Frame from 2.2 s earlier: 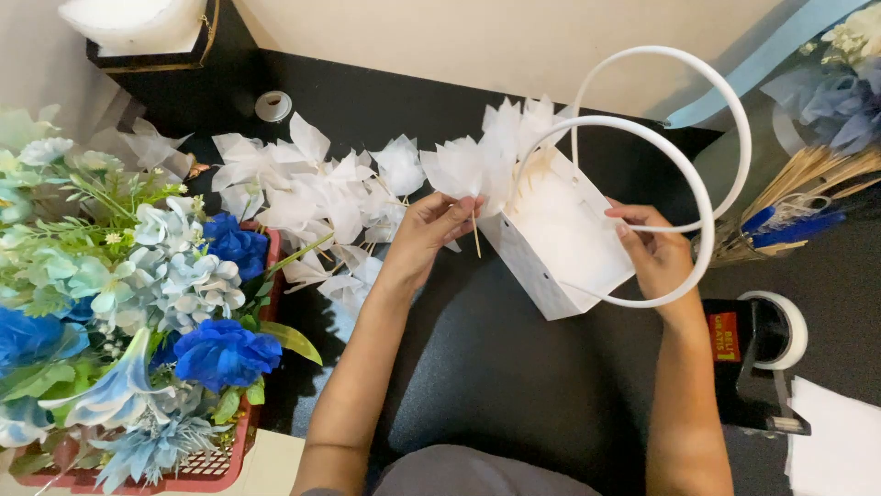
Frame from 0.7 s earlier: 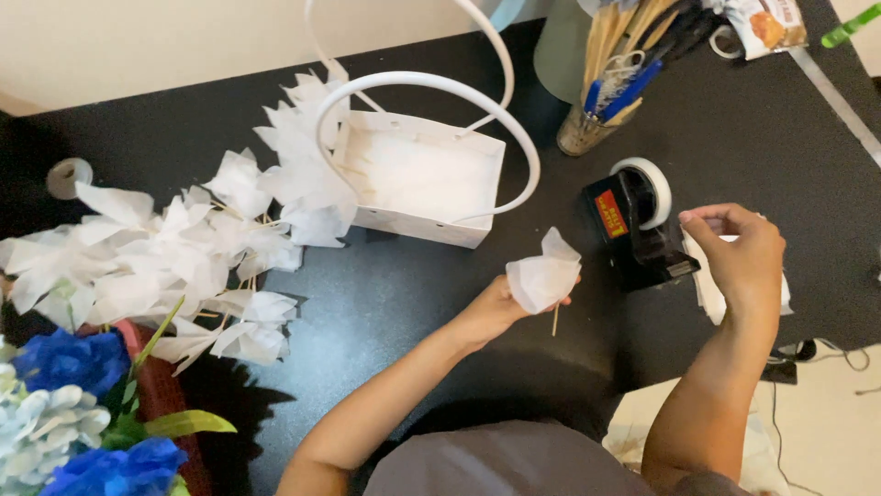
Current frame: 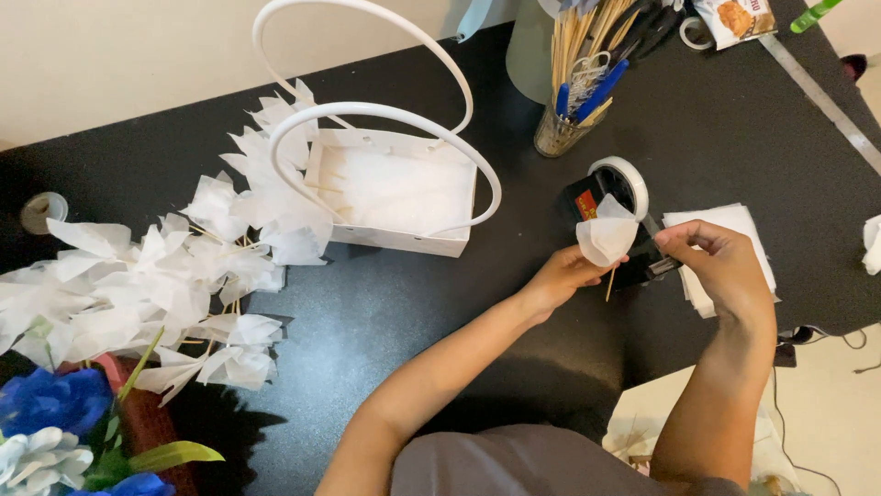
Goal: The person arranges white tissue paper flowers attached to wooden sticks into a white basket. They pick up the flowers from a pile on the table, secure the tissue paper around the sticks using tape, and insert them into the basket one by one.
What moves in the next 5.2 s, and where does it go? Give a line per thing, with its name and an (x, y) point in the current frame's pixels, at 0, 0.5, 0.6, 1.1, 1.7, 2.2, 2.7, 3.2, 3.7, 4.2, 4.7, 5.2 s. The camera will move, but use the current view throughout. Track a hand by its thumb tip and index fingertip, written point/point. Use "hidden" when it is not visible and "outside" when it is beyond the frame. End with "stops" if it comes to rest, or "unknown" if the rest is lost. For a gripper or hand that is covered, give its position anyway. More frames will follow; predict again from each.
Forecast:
white tissue paper flower on a stick: (607, 236) (607, 234) (607, 234) (592, 223) (531, 187) (564, 207) (544, 199) (530, 213) (527, 215) (504, 214) stops
small piece of clear tape: hidden hidden hidden hidden hidden (674, 284) (692, 284) (549, 269) (528, 259) (509, 257) hidden hidden
left hand: (612, 263)/(623, 252) (613, 263)/(624, 249) (613, 263)/(623, 250) (598, 249)/(610, 248) (540, 218)/(554, 214) (576, 235)/(581, 236) (558, 228)/(565, 228) (540, 247)/(529, 231) (524, 267)/(524, 240) (510, 266)/(514, 238) (501, 267)/(508, 238) (497, 269)/(500, 237)
right hand: (662, 238)/(661, 239) (678, 274)/(674, 275) (675, 277)/(671, 278) (672, 279)/(672, 282) (674, 283)/(677, 289) (675, 283)/(677, 284) (702, 281)/(698, 275) (552, 272)/(547, 272) (535, 264)/(529, 257) (515, 253)/(522, 259) (489, 253)/(493, 243) (484, 257)/(473, 247)

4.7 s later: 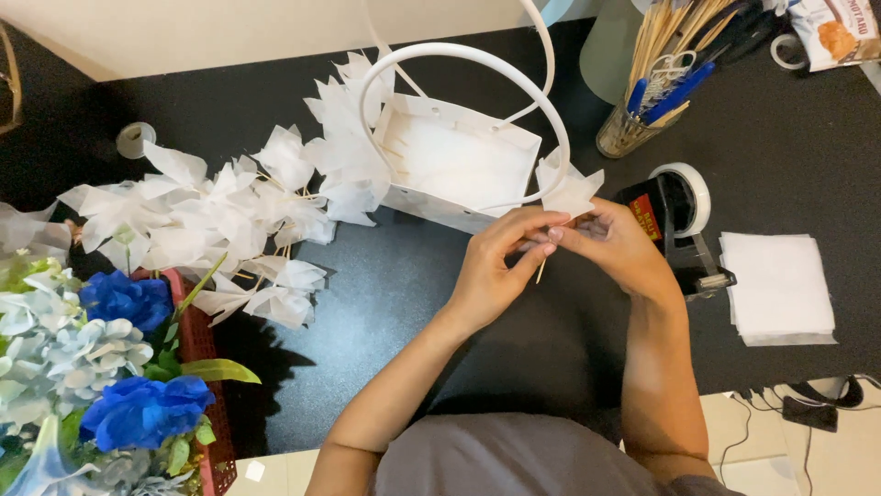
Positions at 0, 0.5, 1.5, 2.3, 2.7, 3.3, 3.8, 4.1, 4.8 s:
white tissue paper flower on a stick: (567, 189) (566, 192) (559, 191) (561, 194) (558, 191) (538, 196) (524, 201) (522, 203) (511, 214)
left hand: (555, 242)/(567, 212) (550, 244)/(559, 212) (543, 245)/(550, 210) (531, 241)/(521, 200) (527, 241)/(518, 210) (516, 237)/(504, 209) (522, 246)/(510, 219) (514, 250)/(489, 227) (485, 257)/(462, 242)
right hand: (542, 229)/(547, 222) (537, 231)/(528, 221) (538, 234)/(538, 222) (522, 231)/(520, 222) (518, 227)/(519, 214) (519, 231)/(524, 227) (517, 229)/(518, 218) (513, 239)/(517, 240) (472, 247)/(500, 255)

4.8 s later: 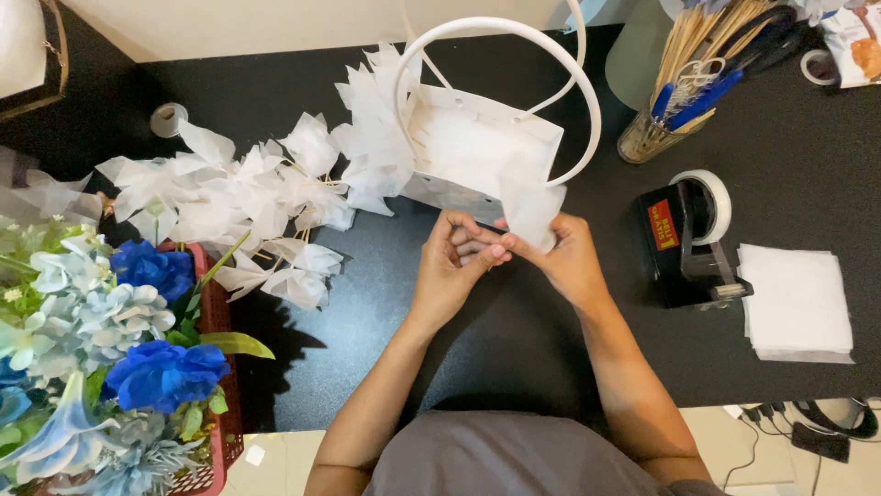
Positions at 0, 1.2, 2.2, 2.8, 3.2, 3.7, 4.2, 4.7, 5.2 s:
white paper basket with hoop handles: (482, 152) (478, 156) (477, 189) stops
white tissue paper flower on a stick: (531, 207) (370, 174) (372, 138) (401, 138) (404, 145) (391, 137) (391, 134) (394, 146) (406, 146)
left hand: (503, 248)/(480, 232) (425, 192)/(423, 185) (416, 156)/(413, 157) (428, 162)/(427, 156) (434, 158)/(428, 152) (423, 133)/(414, 129) (417, 139)/(421, 146) (420, 145)/(413, 135) (431, 149)/(419, 131)
right hand: (491, 236)/(518, 246) (546, 145)/(553, 119) (560, 234)/(535, 205) (433, 169)/(433, 162) stops

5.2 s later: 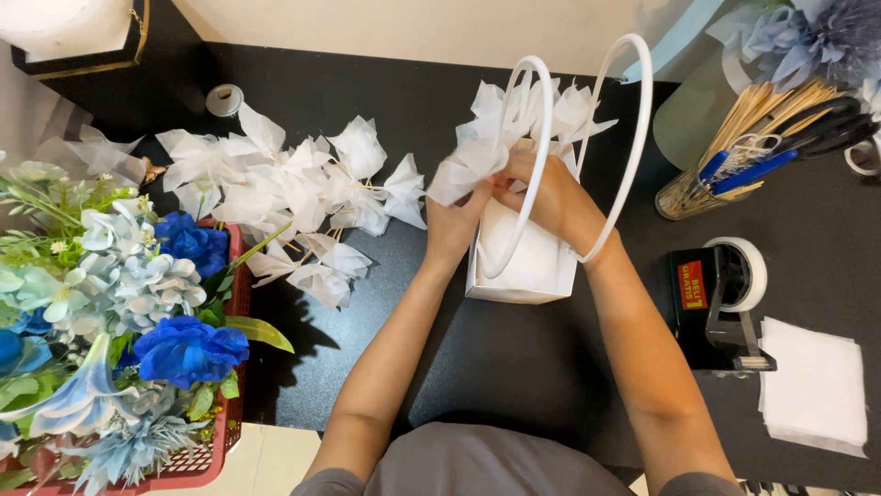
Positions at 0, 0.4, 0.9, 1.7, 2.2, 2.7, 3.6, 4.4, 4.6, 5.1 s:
white tissue paper flower on a stick: (465, 168) (497, 154) (466, 149) (458, 138) (455, 150) (461, 157) stops
left hand: (489, 175)/(479, 155) (485, 185)/(484, 162) (484, 184)/(490, 172) (477, 169)/(476, 154) (482, 172)/(455, 162) (480, 173)/(447, 146) (482, 177)/(456, 142) (383, 207)/(372, 186) (348, 217)/(339, 201) (312, 240)/(306, 227)
right hand: (493, 190)/(496, 188) (502, 179)/(503, 177) (496, 181)/(507, 179) (488, 187)/(491, 181) (489, 186)/(490, 180) (496, 192)/(500, 192) (492, 191)/(494, 186) (613, 203)/(609, 199) (606, 209)/(570, 206) (592, 203)/(566, 206)

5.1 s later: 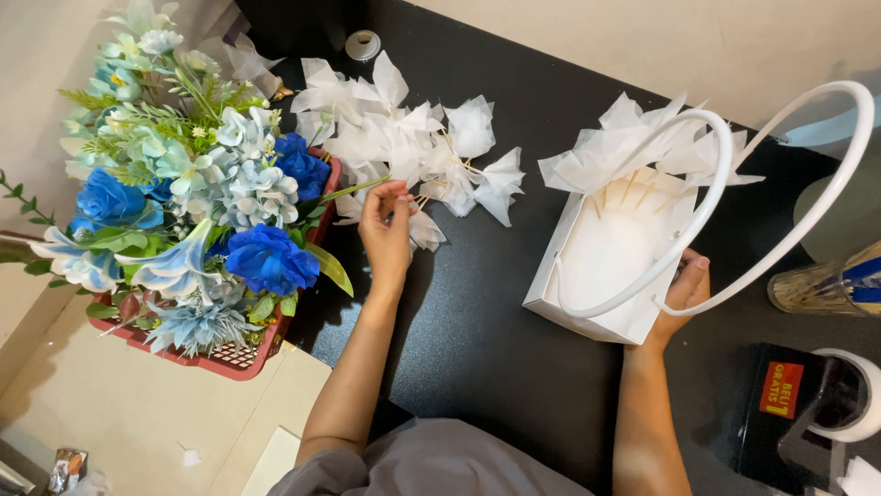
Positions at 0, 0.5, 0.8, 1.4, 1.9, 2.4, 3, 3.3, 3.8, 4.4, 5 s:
white tissue paper flower on a stick: (502, 174) (502, 174) (502, 174) (513, 158) (492, 142) (453, 125) (466, 131) (465, 130) (531, 173) (589, 195) (589, 190)
left hand: (403, 200)/(403, 185) (446, 195)/(456, 178) (469, 174)/(476, 169) (496, 169)/(494, 162) (485, 175)/(475, 143) (462, 148)/(464, 147) (463, 152)/(469, 154) (459, 150)/(471, 161) (544, 198)/(542, 185) (582, 208)/(585, 200) (587, 212)/(585, 205)
right hand: (703, 260)/(668, 253) (696, 258)/(666, 259) (697, 261)/(668, 265) (701, 257)/(672, 251) (695, 256)/(669, 259) (693, 255)/(669, 260) (691, 256)/(668, 262) (692, 257)/(668, 261) (690, 255)/(669, 258) (748, 232)/(734, 234) (594, 217)/(595, 214)

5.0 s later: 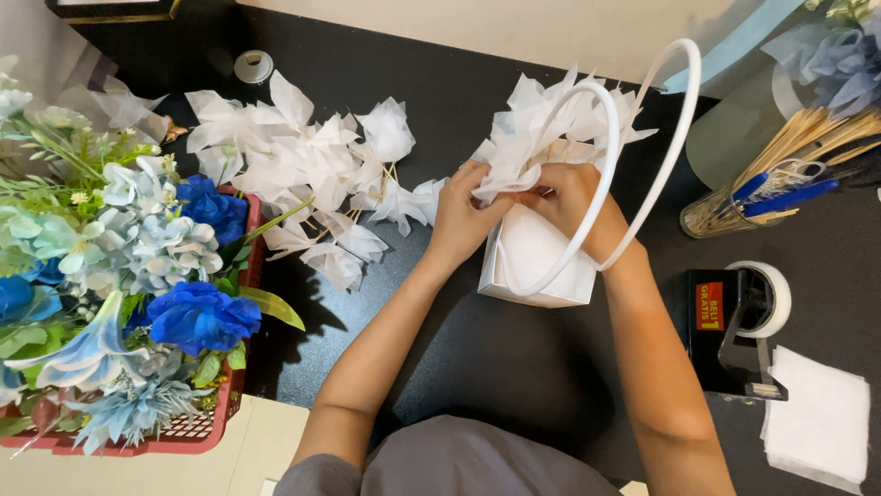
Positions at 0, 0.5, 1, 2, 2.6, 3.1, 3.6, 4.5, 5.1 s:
left hand: (510, 192)/(507, 187) (517, 175)/(509, 173) (519, 177)/(507, 168) (521, 174)/(510, 166) (523, 177)/(513, 170) (522, 176)/(511, 169) (520, 177)/(508, 170) (380, 174)/(401, 170) (385, 181)/(398, 186)
right hand: (518, 196)/(518, 193) (519, 203)/(525, 203) (517, 198)/(522, 195) (520, 194)/(522, 193) (523, 194)/(530, 194) (595, 174)/(599, 165) (572, 187)/(571, 177) (554, 178)/(550, 170) (554, 178)/(554, 170)

